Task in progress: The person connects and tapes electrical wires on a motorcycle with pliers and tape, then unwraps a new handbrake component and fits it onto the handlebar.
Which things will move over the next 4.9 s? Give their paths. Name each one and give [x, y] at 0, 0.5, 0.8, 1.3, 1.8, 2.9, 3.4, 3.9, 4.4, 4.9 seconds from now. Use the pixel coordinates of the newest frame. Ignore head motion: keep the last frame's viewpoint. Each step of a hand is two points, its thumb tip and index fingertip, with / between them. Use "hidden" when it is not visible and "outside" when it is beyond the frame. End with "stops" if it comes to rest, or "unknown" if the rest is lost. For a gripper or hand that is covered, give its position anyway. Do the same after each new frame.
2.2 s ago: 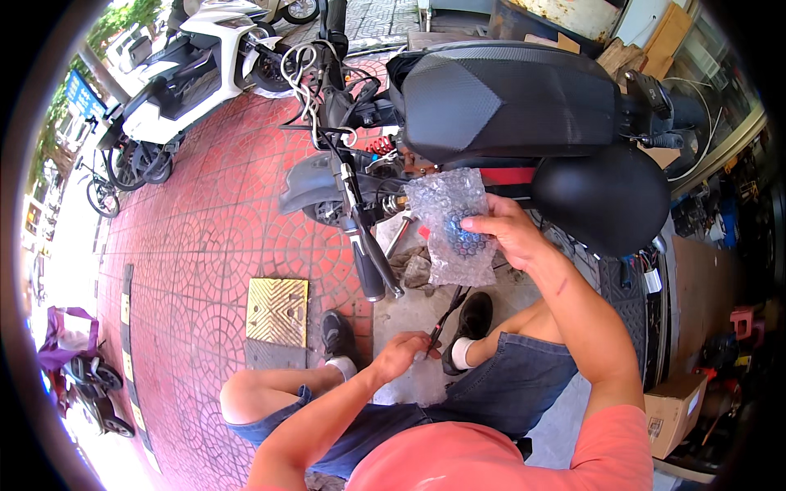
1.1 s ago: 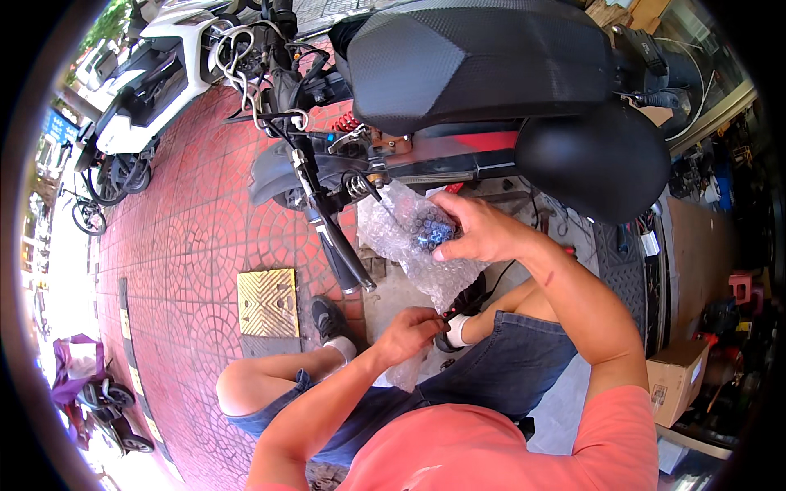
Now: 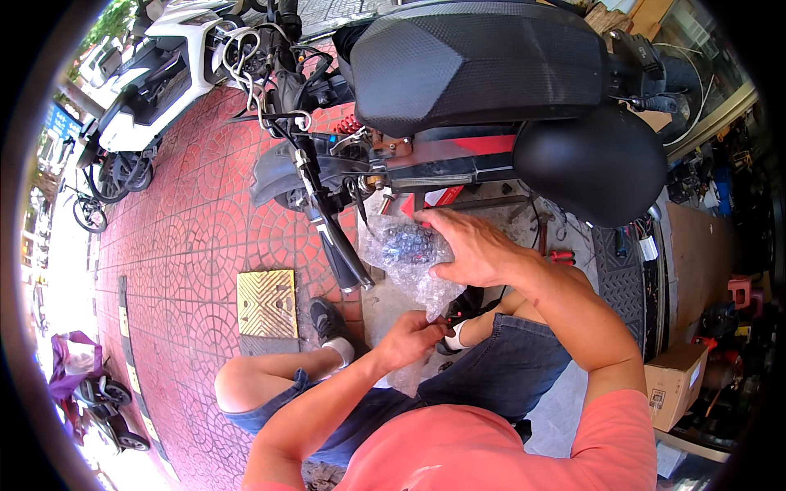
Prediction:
bubble-wrapped blue display unit: [408, 254] [407, 268] [403, 267] [403, 267] [398, 299] [411, 248] [109, 81] [230, 90] [273, 124] [293, 123]
bubble-wrapped handlebar control with short lead: [408, 374] [408, 378] [406, 379] [396, 396] [359, 437] [148, 310] [210, 54] [270, 70] [286, 38] [287, 36]
black wiring harness with colored connectors: [454, 319] [453, 322] [454, 313] [452, 327] [430, 354] [535, 198] outside [334, 24] [336, 36] [336, 48]
left hand: [444, 329]/[452, 336] [443, 330]/[450, 336] [437, 330]/[447, 336] [430, 344]/[441, 348] [421, 370]/[419, 377] [175, 238]/[177, 261] [287, 6]/[282, 4] [320, 64]/[324, 61] [300, 48]/[321, 58] [300, 44]/[322, 52]
right hand: [439, 269]/[423, 214] [443, 266]/[432, 222] [472, 300]/[464, 294] [452, 345]/[445, 319] [440, 370]/[442, 354] [541, 232]/[587, 206] outside/[315, 0] [329, 17]/[321, 29] [333, 42]/[342, 45] [339, 52]/[341, 53]

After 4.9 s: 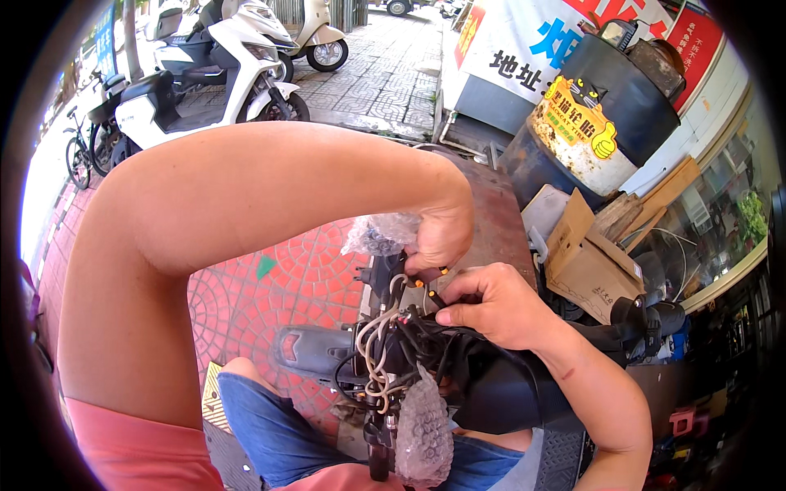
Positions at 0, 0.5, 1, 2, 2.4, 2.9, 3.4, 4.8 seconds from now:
bubble-wrapped handlebar control with short lead: [382, 233] [380, 237] [382, 242] [378, 246] [376, 244] [375, 243] [377, 242] [361, 244]
black wiring harness with colored connectors: [440, 303] [453, 306] [450, 299] [441, 301] [443, 298] [445, 291] [444, 290] [445, 285]
left hand: [401, 268]/[410, 272] [402, 268]/[412, 269] [405, 278]/[415, 274] [408, 281]/[414, 278] [415, 277]/[419, 272] [417, 273]/[420, 268] [422, 271]/[420, 274] [416, 262]/[419, 269]
right hand: [444, 316]/[441, 309] [442, 320]/[446, 306] [447, 305]/[448, 310] [439, 310]/[452, 314] [440, 305]/[457, 310] [443, 296]/[454, 298] [446, 296]/[447, 295] [439, 288]/[441, 288]

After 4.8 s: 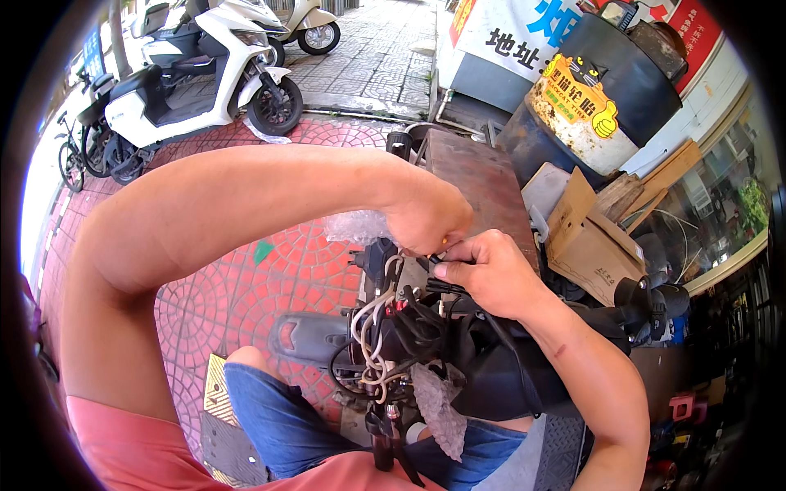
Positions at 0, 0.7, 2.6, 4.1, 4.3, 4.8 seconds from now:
bubble-wrapped handlebar control with short lead: [359, 227] [346, 237] [304, 436] outside stops
black wiring harness with colored connectors: [447, 268] [448, 272] [506, 300] stops
left hand: [417, 244]/[420, 252] [412, 254]/[413, 246] [294, 368]/[305, 361] [386, 449]/[371, 422] stops
right hand: [442, 271]/[443, 271] [444, 276]/[449, 280] [455, 450]/[478, 413] [452, 415]/[445, 392] stops

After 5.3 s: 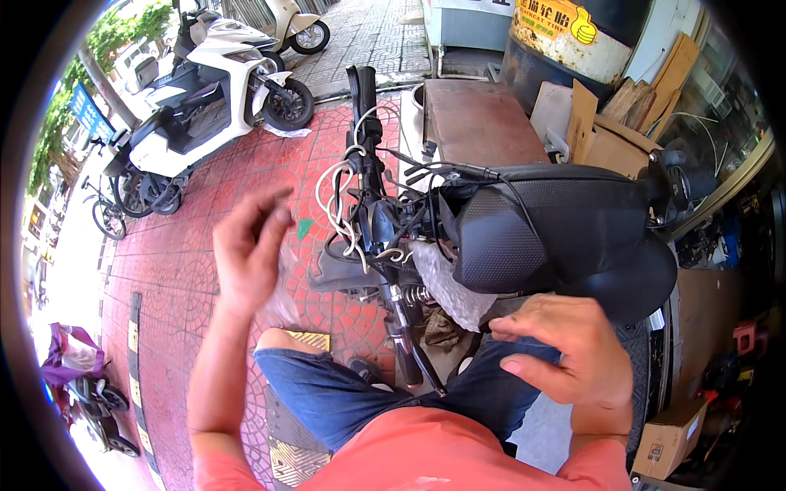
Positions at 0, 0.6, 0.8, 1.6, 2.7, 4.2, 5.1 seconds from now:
bubble-wrapped handlebar control with short lead: [280, 288] [302, 120] [294, 129] [295, 175] [418, 163] [433, 91] [370, 196]
black wiring harness with colored connectors: [479, 173] [442, 192] [425, 175] [434, 172] [498, 133] [506, 112] [462, 167]
left hand: [295, 216]/[301, 196] [378, 165]/[381, 163] [372, 169]/[373, 166] [383, 46]/[397, 88] [415, 130]/[419, 118] [451, 85]/[452, 76] [406, 159]/[423, 156]
right hand: [506, 350]/[507, 320] [402, 178]/[417, 177] [399, 181]/[423, 188] [422, 148]/[427, 168] [439, 103]/[436, 111] [469, 105]/[464, 103] [450, 174]/[436, 161]

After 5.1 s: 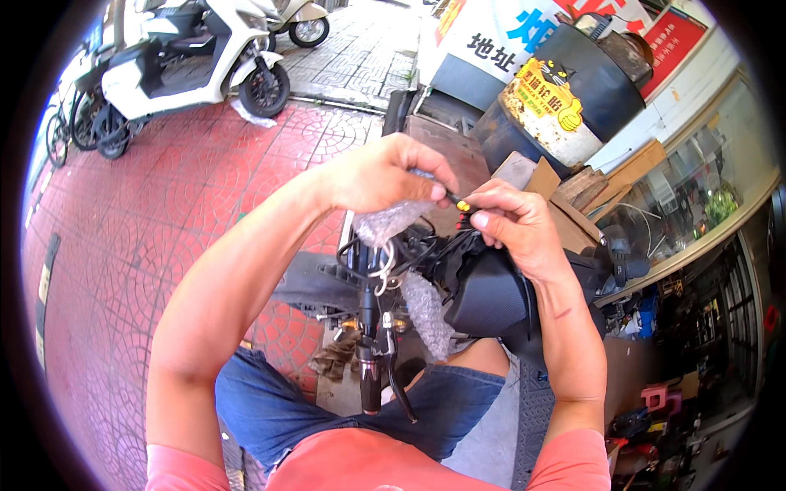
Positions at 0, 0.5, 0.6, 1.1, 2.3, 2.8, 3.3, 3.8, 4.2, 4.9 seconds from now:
bubble-wrapped handlebar control with short lead: [391, 220] [390, 222] [387, 222] [398, 250] [410, 262] [407, 266] [416, 269] [423, 268] [438, 272] [386, 217]
black wiring harness with colored connectors: [469, 217] [468, 219] [468, 220] [457, 218] [453, 223] [462, 218] [461, 220] [471, 221] [477, 218] [470, 217]
left hand: [442, 198]/[453, 200] [438, 198]/[450, 198] [435, 197]/[447, 194] [414, 196]/[436, 186] [424, 207]/[442, 202] [426, 206]/[444, 198] [430, 211]/[450, 202] [442, 208]/[461, 202] [450, 205]/[463, 200] [349, 272]/[343, 238]
right hand: [473, 223]/[462, 208] [473, 220]/[462, 210] [473, 220]/[462, 211] [469, 223]/[459, 215] [467, 228]/[463, 221] [472, 225]/[470, 217] [472, 227]/[469, 220] [480, 224]/[476, 221] [490, 212]/[486, 213] [487, 214]/[491, 196]

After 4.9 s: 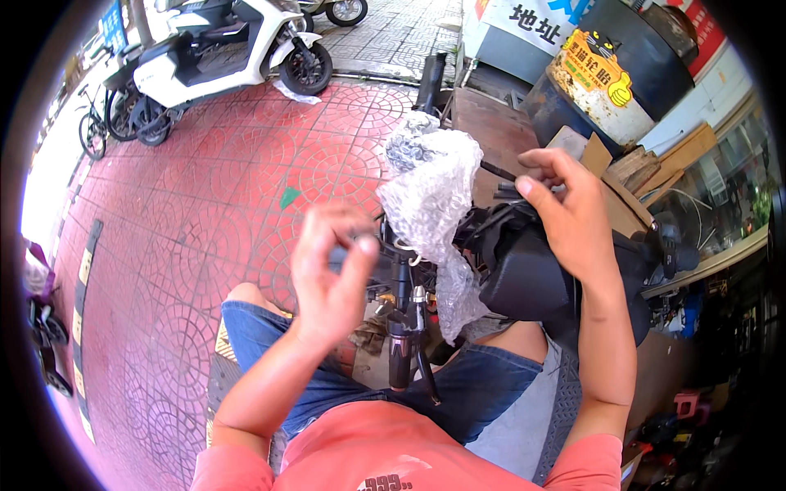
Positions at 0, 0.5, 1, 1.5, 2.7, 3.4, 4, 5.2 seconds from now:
bubble-wrapped blue display unit: [458, 298] [458, 298] [472, 304] [463, 305] [463, 307] [463, 311] [463, 314] [486, 323]
black wiring harness with colored connectors: [510, 188] [521, 217] stops
left hand: [377, 242]/[371, 207] [384, 309]/[387, 295] [406, 353]/[396, 311] [405, 356]/[398, 319] [385, 352]/[402, 348] [385, 352]/[400, 350] [383, 322]/[380, 315] [427, 326]/[422, 318]
right hand: [527, 184]/[531, 165] [470, 336]/[491, 301] [476, 318]/[477, 290] [466, 321]/[460, 301] [473, 317]/[459, 295] unknown

